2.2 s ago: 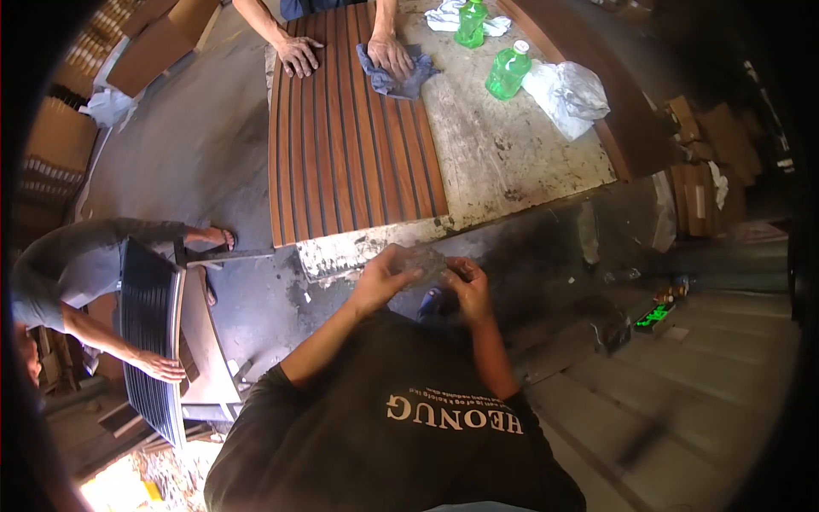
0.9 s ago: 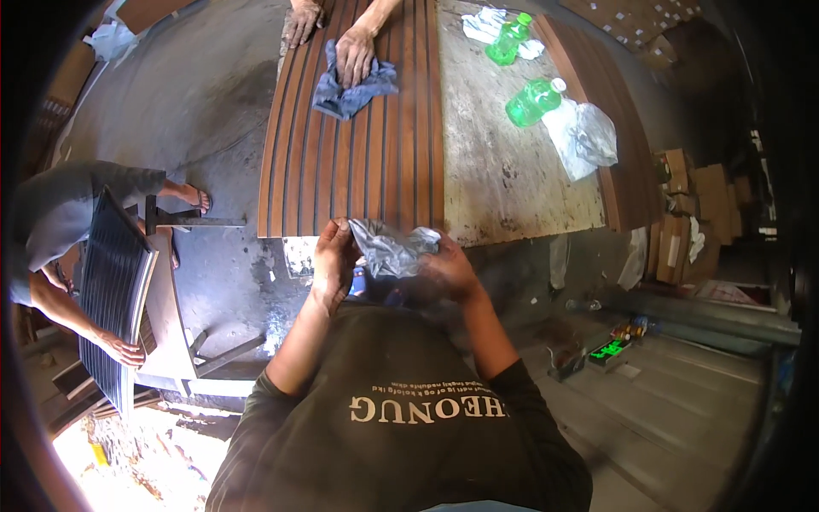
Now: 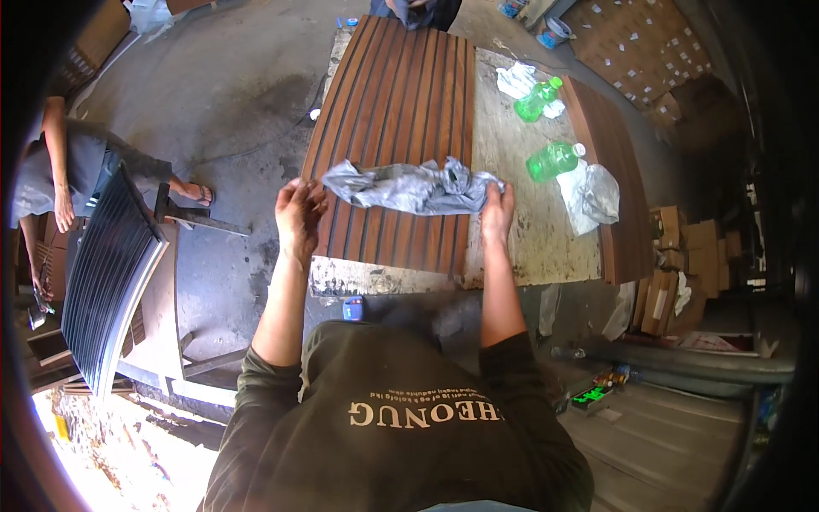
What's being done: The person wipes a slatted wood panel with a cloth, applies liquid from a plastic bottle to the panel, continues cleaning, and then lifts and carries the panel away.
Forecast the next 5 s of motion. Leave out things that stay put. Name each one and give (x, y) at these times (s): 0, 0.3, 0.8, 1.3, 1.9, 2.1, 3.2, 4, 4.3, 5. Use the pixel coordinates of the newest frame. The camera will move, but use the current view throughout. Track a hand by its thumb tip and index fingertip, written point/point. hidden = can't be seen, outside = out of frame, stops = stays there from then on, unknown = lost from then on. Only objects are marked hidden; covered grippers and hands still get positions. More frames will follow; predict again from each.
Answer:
grey wiping cloth: (409, 188) (415, 201) (402, 188) (406, 191) (393, 185) (381, 184) (358, 213) (378, 193) (381, 189) (421, 186)
left hand: (303, 184)/(304, 181) (340, 213)/(338, 207) (357, 173)/(350, 172) (344, 184)/(339, 181) (343, 201)/(336, 192) (322, 176)/(315, 175) (316, 210)/(310, 206) (307, 268)/(294, 254) (306, 256)/(298, 248) (363, 196)/(364, 190)
right hand: (490, 187)/(491, 184) (482, 213)/(495, 201) (456, 205)/(460, 199) (461, 165)/(463, 153) (430, 207)/(432, 194) (440, 191)/(443, 182) (420, 207)/(425, 172) (427, 217)/(432, 188) (371, 224)/(371, 189) (538, 160)/(533, 128)

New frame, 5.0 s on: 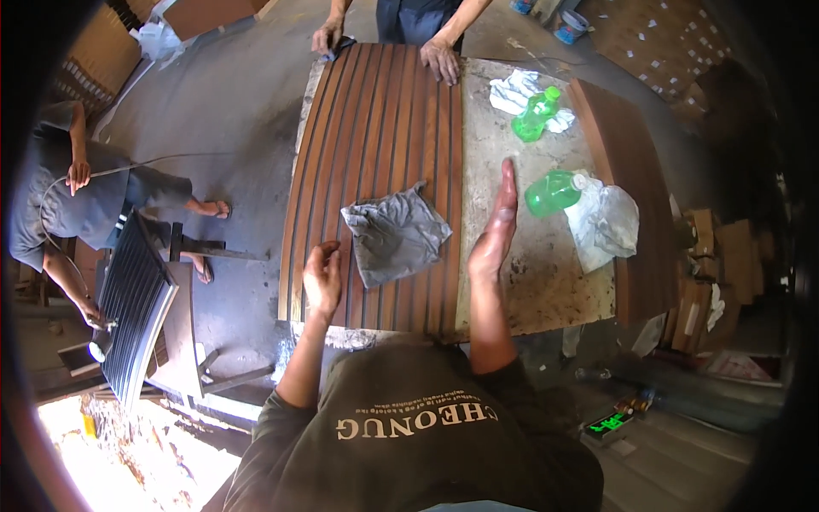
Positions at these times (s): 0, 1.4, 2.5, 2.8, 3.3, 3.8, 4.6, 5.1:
grey wiping cloth: (395, 237) (374, 197) (327, 206) (315, 176) (303, 269) (311, 288) (359, 229) (311, 298)
left hand: (334, 253)/(336, 247) (294, 268)/(290, 252) (311, 279)/(270, 254) (315, 275)/(272, 250) (242, 343)/(234, 338) (274, 367)/(273, 360) (217, 348)/(241, 311) (292, 246)/(266, 225)
right hand: (504, 217)/(506, 168) (353, 236)/(359, 201) (314, 244)/(306, 212) (300, 201)/(300, 185) (300, 316)/(300, 301) (311, 311)/(304, 292) (355, 256)/(355, 237) (314, 271)/(305, 263)

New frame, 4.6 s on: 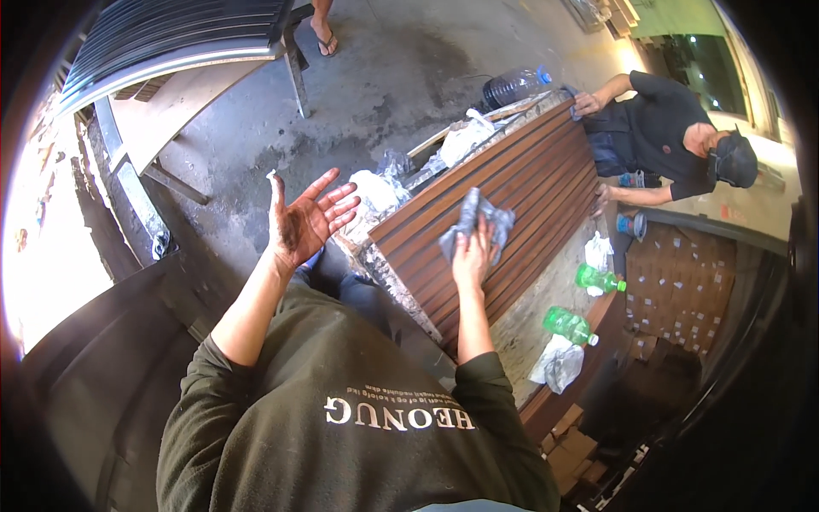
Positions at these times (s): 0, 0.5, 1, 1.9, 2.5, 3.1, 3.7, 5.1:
grey wiping cloth: (477, 225) (439, 248) (503, 238) (464, 261) (475, 301) (450, 299) (422, 295) (441, 228)
left hand: (272, 173)/(339, 171) (485, 207)/(470, 159) (523, 307)/(511, 242) (512, 210)/(501, 177) (514, 283)/(526, 239) (529, 311)/(534, 236) (529, 238)/(521, 168) (359, 225)/(365, 216)
right hand: (453, 236)/(462, 221) (479, 243)/(454, 216) (538, 260)/(521, 222) (461, 270)/(485, 254) (504, 272)/(491, 240) (492, 257)/(466, 237) (464, 261)/(436, 262) (413, 216)/(421, 213)

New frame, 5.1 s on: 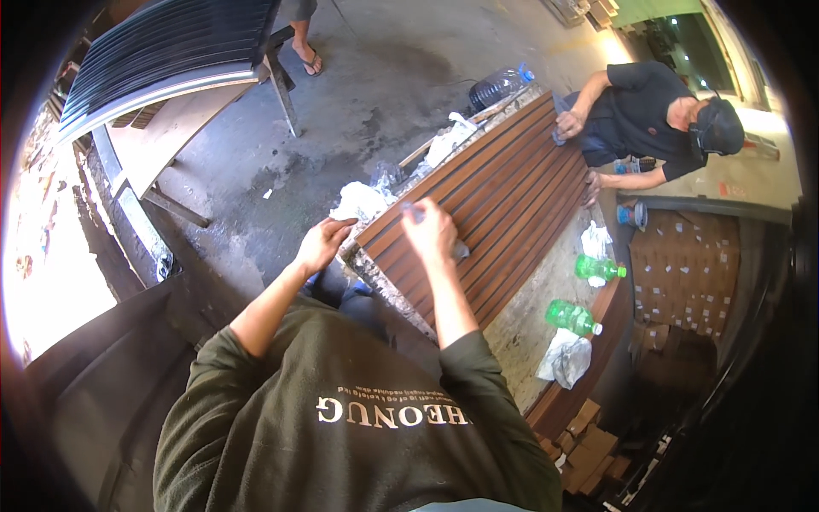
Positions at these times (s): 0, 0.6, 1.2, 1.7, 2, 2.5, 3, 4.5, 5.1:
grey wiping cloth: (429, 228) (419, 231) (445, 262) (408, 289) (453, 250) (436, 264) (428, 283) (425, 304) (444, 285)
left hand: (349, 232)/(355, 223) (301, 255)/(301, 247) (391, 192)/(390, 185) (403, 199)/(404, 190) (404, 201)/(404, 189) (406, 202)/(404, 190) (405, 204)/(402, 190) (408, 205)/(403, 189) (408, 201)/(404, 183)
right hand: (400, 218)/(409, 215) (397, 220)/(407, 217) (434, 258)/(445, 255) (406, 276)/(417, 275) (435, 238)/(444, 240) (423, 252)/(434, 252) (425, 271)/(435, 273) (425, 287)/(435, 291) (445, 274)/(455, 278)

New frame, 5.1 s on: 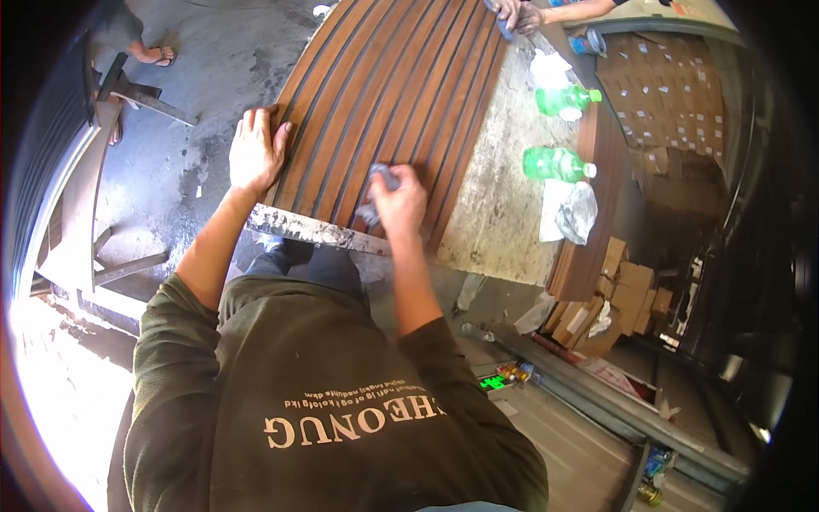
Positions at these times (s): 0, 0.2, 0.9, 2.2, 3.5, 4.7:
grey wiping cloth: (381, 189) (388, 219) (383, 210) (368, 231) (349, 229) (347, 232)
right hand: (376, 176)/(392, 175) (377, 212)/(390, 205) (372, 204)/(381, 197) (351, 223)/(362, 216) (335, 223)/(345, 213) (334, 230)/(344, 221)

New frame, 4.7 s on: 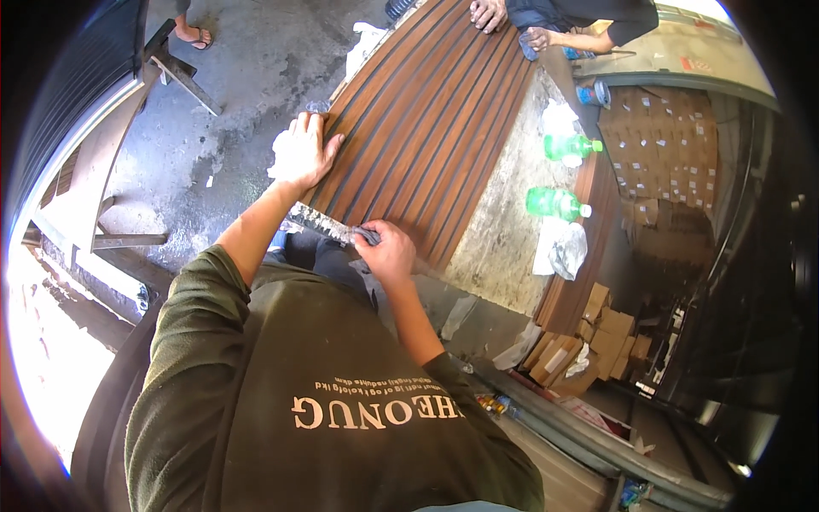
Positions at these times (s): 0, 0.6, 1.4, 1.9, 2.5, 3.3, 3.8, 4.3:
grey wiping cloth: (369, 238) (376, 234) (368, 227) (376, 202) (352, 230) (362, 211) (371, 186) (367, 128)
left hand: (337, 135)/(324, 118) (341, 135)/(324, 117) (339, 137)/(325, 120) (341, 137)/(326, 118) (335, 139)/(320, 120) (322, 132)/(323, 121) (299, 167)/(308, 150) (295, 179)/(300, 164)
right hand: (358, 235)/(367, 228) (360, 231)/(366, 221) (348, 223)/(359, 215) (361, 181)/(374, 183) (341, 217)/(354, 214) (345, 203)/(358, 199) (349, 175)/(361, 169) (347, 111)/(356, 107)

